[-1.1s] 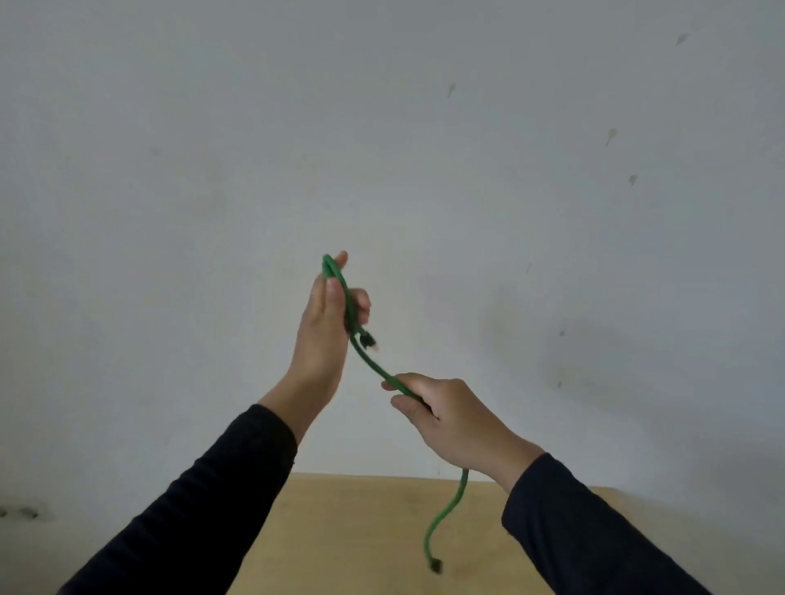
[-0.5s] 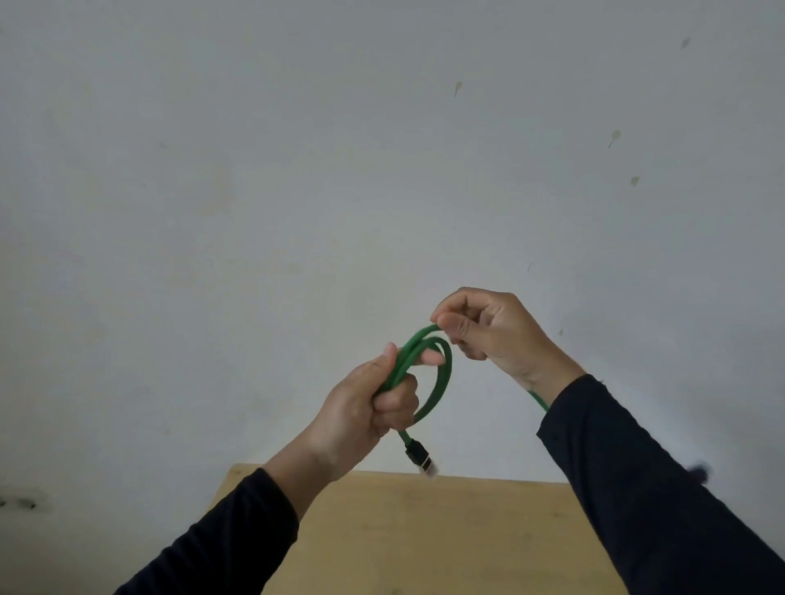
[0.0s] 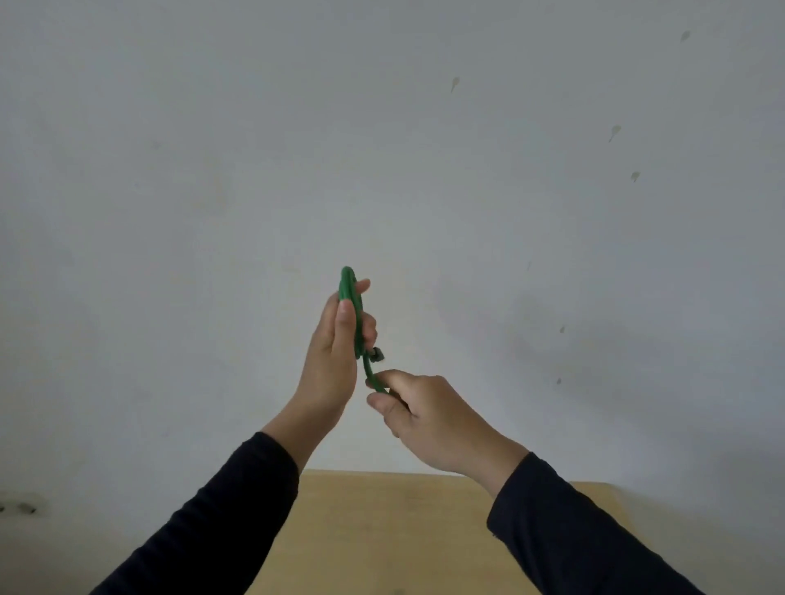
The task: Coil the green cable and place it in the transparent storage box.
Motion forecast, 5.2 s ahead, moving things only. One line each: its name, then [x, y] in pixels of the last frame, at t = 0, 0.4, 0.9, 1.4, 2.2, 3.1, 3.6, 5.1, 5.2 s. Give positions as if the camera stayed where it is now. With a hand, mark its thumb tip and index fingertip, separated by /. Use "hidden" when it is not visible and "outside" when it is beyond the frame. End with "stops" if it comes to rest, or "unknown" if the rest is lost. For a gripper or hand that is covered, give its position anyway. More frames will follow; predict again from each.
green cable: [352, 313] [393, 383] [408, 373] [384, 360] [405, 358] [389, 340] [381, 342] outside outside
left hand: [344, 298]/[372, 283] [385, 357]/[402, 391] [370, 337]/[394, 363] [344, 330]/[372, 331] [364, 336]/[387, 321] [349, 327]/[372, 317] [340, 322]/[364, 312] outside outside
right hand: [373, 389]/[376, 402] [389, 361]/[387, 330] [406, 327]/[398, 327] [415, 347]/[393, 319] [436, 340]/[422, 336] [372, 372]/[376, 368] [373, 382]/[361, 357] outside outside

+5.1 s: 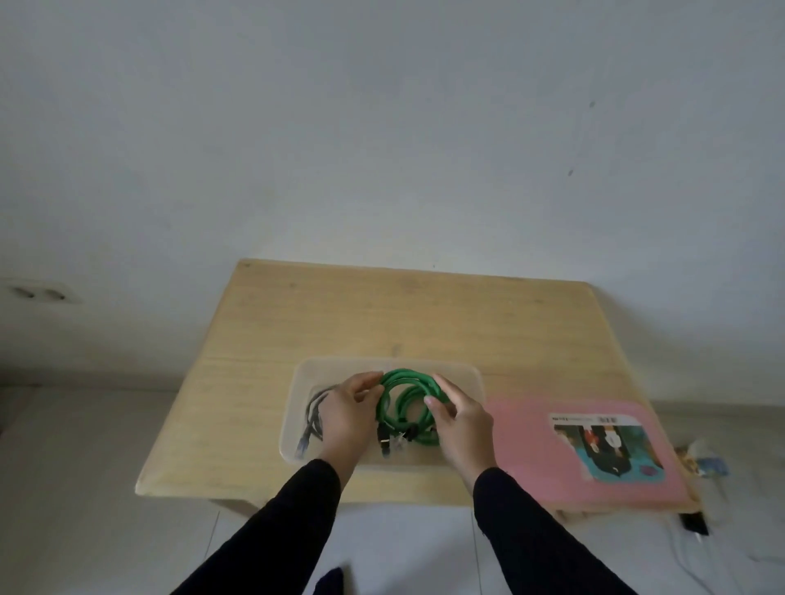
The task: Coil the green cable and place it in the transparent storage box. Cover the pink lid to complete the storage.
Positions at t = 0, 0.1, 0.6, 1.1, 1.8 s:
left hand: [378, 386]/[382, 374] [374, 395]/[380, 382] [384, 405]/[384, 402] [491, 456]/[495, 434] [522, 453]/[496, 434]
right hand: [429, 395]/[433, 371] [423, 402]/[428, 377] [420, 417]/[427, 406] [531, 456]/[536, 429] [646, 459]/[651, 433]

